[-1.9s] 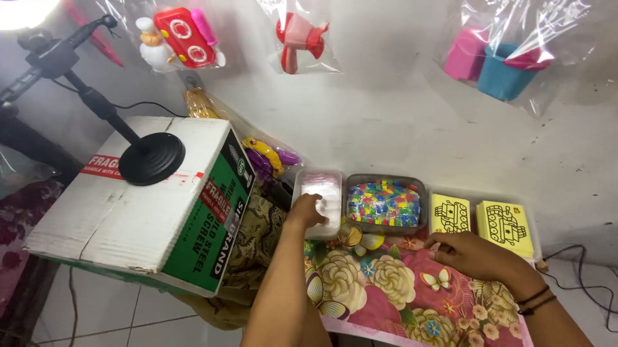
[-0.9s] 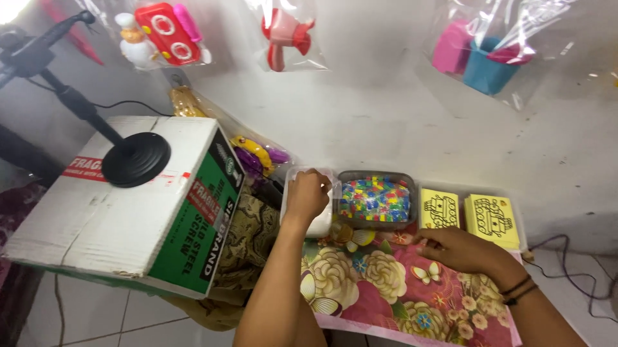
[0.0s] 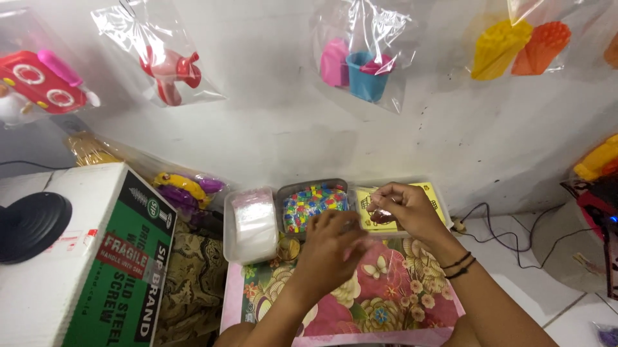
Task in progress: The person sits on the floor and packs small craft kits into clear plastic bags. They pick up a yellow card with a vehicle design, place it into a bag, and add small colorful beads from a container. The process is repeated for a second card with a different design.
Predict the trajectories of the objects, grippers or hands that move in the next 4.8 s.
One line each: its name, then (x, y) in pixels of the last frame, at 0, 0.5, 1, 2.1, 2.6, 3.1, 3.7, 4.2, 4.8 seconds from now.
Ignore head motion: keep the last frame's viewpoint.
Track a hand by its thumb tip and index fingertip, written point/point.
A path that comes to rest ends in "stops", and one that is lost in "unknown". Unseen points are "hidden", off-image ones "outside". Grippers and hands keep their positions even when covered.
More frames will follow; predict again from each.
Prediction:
small clear plastic bag: (369, 214) (351, 219) (354, 223) (350, 225) (346, 241) (369, 240) (351, 235) (349, 220) (340, 216)
left hand: (368, 246)/(368, 239) (355, 226)/(355, 218) (346, 225)/(342, 239) (344, 225)/(336, 242) (330, 232)/(339, 256) (347, 231)/(347, 254) (342, 233)/(327, 239) (339, 233)/(329, 241) (334, 234)/(329, 232)
right hand: (373, 197)/(369, 201) (367, 202)/(364, 204) (366, 201)/(364, 212) (366, 224)/(360, 224) (360, 228)/(349, 229) (369, 223)/(366, 251) (359, 233)/(353, 235) (363, 221)/(358, 229) (403, 203)/(401, 203)

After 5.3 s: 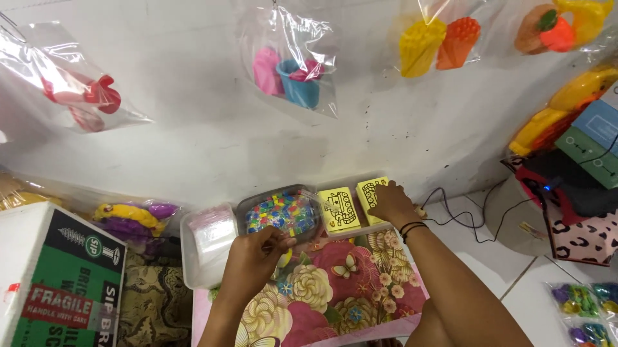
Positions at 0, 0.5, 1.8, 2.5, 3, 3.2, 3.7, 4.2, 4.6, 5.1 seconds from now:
small clear plastic bag: (304, 220) (306, 219) (293, 221) (292, 221) (291, 230) (292, 230) (294, 235) (294, 250) (296, 256) (302, 253)
yellow card with tank drawing: (372, 198) (373, 191) (315, 221) (299, 209) (289, 233) (289, 236) (294, 241) (287, 252) (280, 261) (277, 235)
left hand: (293, 241)/(286, 244) (295, 241)/(286, 246) (286, 246)/(281, 242) (278, 244)/(276, 242) (284, 248)/(282, 246) (284, 248)/(280, 245) (285, 248)/(281, 247) (285, 255)/(285, 252) (289, 261)/(291, 257) (289, 243)/(292, 250)
right hand: (370, 212)/(378, 201) (376, 208)/(376, 206) (354, 198)/(342, 192) (362, 187)/(354, 180) (345, 199)/(338, 196) (344, 201)/(335, 199) (344, 202)/(336, 203) (340, 216)/(330, 211) (336, 229)/(324, 226) (345, 213)/(331, 217)

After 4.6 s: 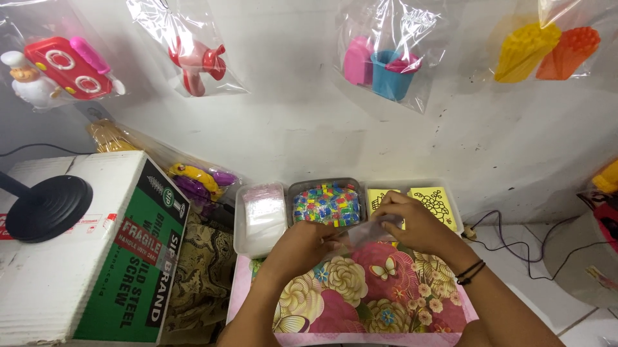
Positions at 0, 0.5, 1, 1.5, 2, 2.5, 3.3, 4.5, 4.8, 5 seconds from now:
small clear plastic bag: (344, 243) (352, 242) (355, 248) (351, 239) (353, 248) (359, 242) (357, 249) (356, 234) stops
yellow card with tank drawing: (371, 231) (373, 208) (367, 214) (363, 206) (359, 214) (355, 228) (350, 254) (351, 239) stops
left hand: (337, 246)/(339, 243) (343, 228)/(340, 237) (346, 236)/(340, 241) (344, 226)/(344, 225) (347, 230)/(348, 225) (347, 233)/(348, 229) (349, 237)/(352, 236) (345, 240)/(346, 234) (340, 229)/(349, 226) (345, 237)/(348, 226)
right hand: (386, 226)/(374, 221) (397, 213)/(383, 213) (383, 213)/(374, 211) (382, 210)/(376, 184) (384, 210)/(378, 182) (384, 212)/(370, 198) (366, 232)/(358, 228) (371, 225)/(358, 204) (377, 226)/(366, 208) (372, 227)/(363, 208)

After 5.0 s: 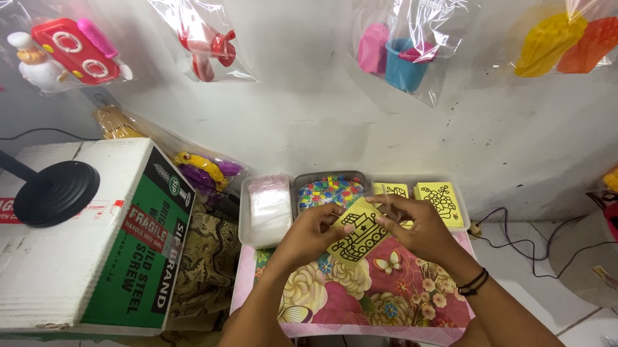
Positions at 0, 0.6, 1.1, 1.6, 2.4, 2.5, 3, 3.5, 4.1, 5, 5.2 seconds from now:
small clear plastic bag: (365, 226) (334, 195) (320, 192) (336, 195) (342, 206) (345, 210) (352, 234) (353, 245) (357, 251) (358, 259) (358, 260)
yellow card with tank drawing: (358, 233) (318, 207) (304, 210) (318, 214) (321, 221) (323, 226) (332, 247) (333, 260) (336, 264) (336, 269) (336, 270)
small bunch of colorful beads: hidden hidden hidden hidden (367, 192) (371, 196) (364, 222) (363, 234) (356, 240) (346, 254) (348, 255)
left hand: (353, 231)/(356, 220) (307, 208)/(311, 197) (299, 206)/(298, 196) (313, 210)/(313, 202) (314, 220)/(313, 207) (316, 223)/(316, 209) (331, 230)/(332, 228) (331, 231)/(334, 236) (344, 243)/(348, 237) (347, 252)/(349, 249) (349, 254)/(350, 250)
right hand: (380, 221)/(371, 202) (379, 210)/(371, 206) (356, 223)/(355, 213) (338, 224)/(351, 219) (374, 189)/(380, 180) (382, 192)/(384, 178) (378, 222)/(373, 192) (372, 237)/(369, 197) (360, 241)/(355, 215) (358, 251)/(366, 250) (358, 251)/(363, 253)

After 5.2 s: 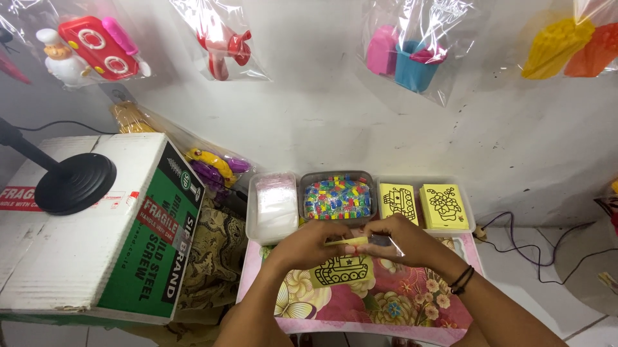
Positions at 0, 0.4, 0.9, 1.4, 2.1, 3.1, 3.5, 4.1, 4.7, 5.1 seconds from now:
small clear plastic bag: (363, 256) (364, 262) (369, 256) (374, 253) (378, 251) (383, 250) (383, 251) (363, 222) (358, 197) (356, 198)
yellow card with tank drawing: (341, 265) (341, 269) (348, 261) (354, 259) (360, 256) (367, 257) (367, 258) (348, 230) (344, 210) (343, 210)
small bunch of colorful beads: (352, 252) (359, 249) (359, 250) (362, 245) (359, 239) (349, 239) (349, 240) (336, 213) (327, 197) (326, 199)
left hand: (354, 249)/(356, 246) (353, 248)/(353, 248) (352, 253)/(349, 245) (352, 250)/(349, 244) (349, 244)/(352, 235) (352, 251)/(358, 233) (350, 253)/(354, 236) (333, 228)/(335, 227) (325, 206)/(321, 213) (321, 207)/(320, 212)
right hand: (363, 248)/(368, 250) (360, 248)/(371, 250) (365, 250)/(374, 252) (365, 242)/(364, 244) (372, 237)/(363, 234) (366, 241)/(361, 238) (364, 238)/(360, 234) (371, 216)/(366, 220) (345, 249)/(345, 241) (339, 255)/(339, 256)

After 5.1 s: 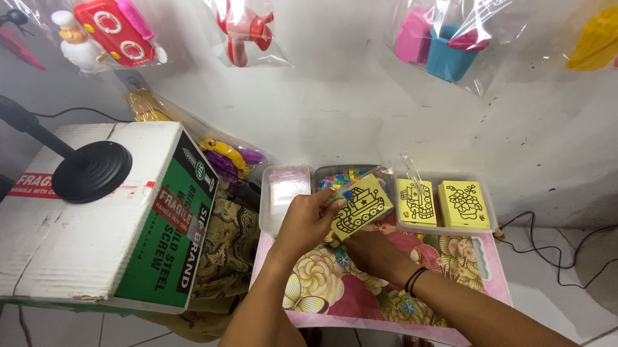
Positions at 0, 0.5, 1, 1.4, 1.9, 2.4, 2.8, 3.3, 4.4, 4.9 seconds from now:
right hand: (353, 252)/(353, 252) (357, 247)/(351, 246) (354, 254)/(357, 258) (355, 254)/(355, 256) (349, 245)/(348, 244) (361, 232)/(368, 235) (383, 245)/(385, 245) (377, 248)/(377, 251) (379, 260)/(381, 261) (375, 255)/(379, 255)

